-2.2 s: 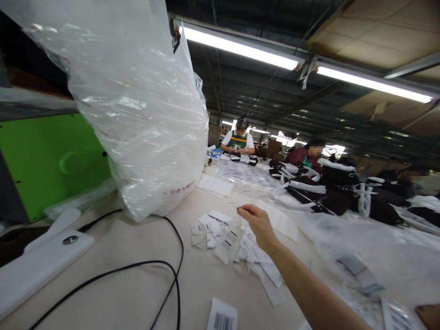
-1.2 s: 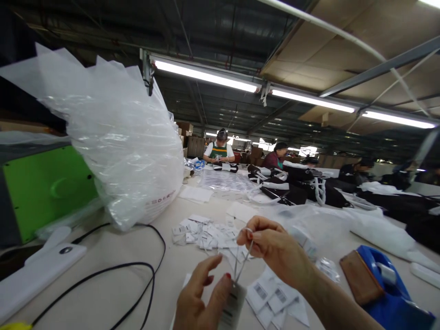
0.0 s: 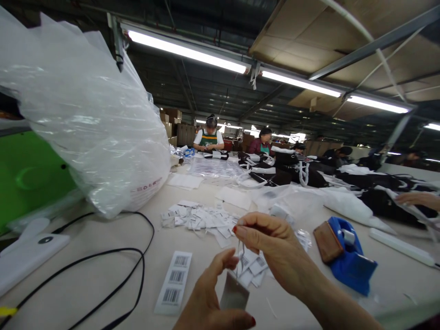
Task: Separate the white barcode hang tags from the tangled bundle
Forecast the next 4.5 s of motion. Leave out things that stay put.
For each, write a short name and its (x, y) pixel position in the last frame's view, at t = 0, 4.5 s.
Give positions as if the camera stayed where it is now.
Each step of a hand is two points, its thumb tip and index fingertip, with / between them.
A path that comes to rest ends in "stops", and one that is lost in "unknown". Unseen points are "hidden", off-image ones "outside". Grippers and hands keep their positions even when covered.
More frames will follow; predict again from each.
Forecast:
white hang tag with string: (234, 295) (206, 280)
strip of barcode stickers: (174, 281) (186, 300)
right hand: (235, 229)/(237, 236) (195, 306)/(189, 282)

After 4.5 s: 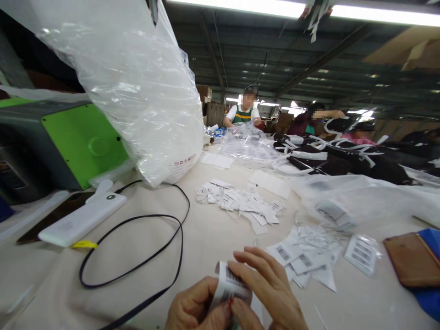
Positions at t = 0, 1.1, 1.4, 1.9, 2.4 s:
strip of barcode stickers: (229, 289) (213, 246) (210, 239) stops
single barcode sticker: hidden (249, 244) (245, 288) (261, 319) outside
right hand: (237, 296)/(231, 269) (254, 245)/(246, 251) (249, 307)/(257, 247) (250, 311)/(259, 266) outside/(260, 277)

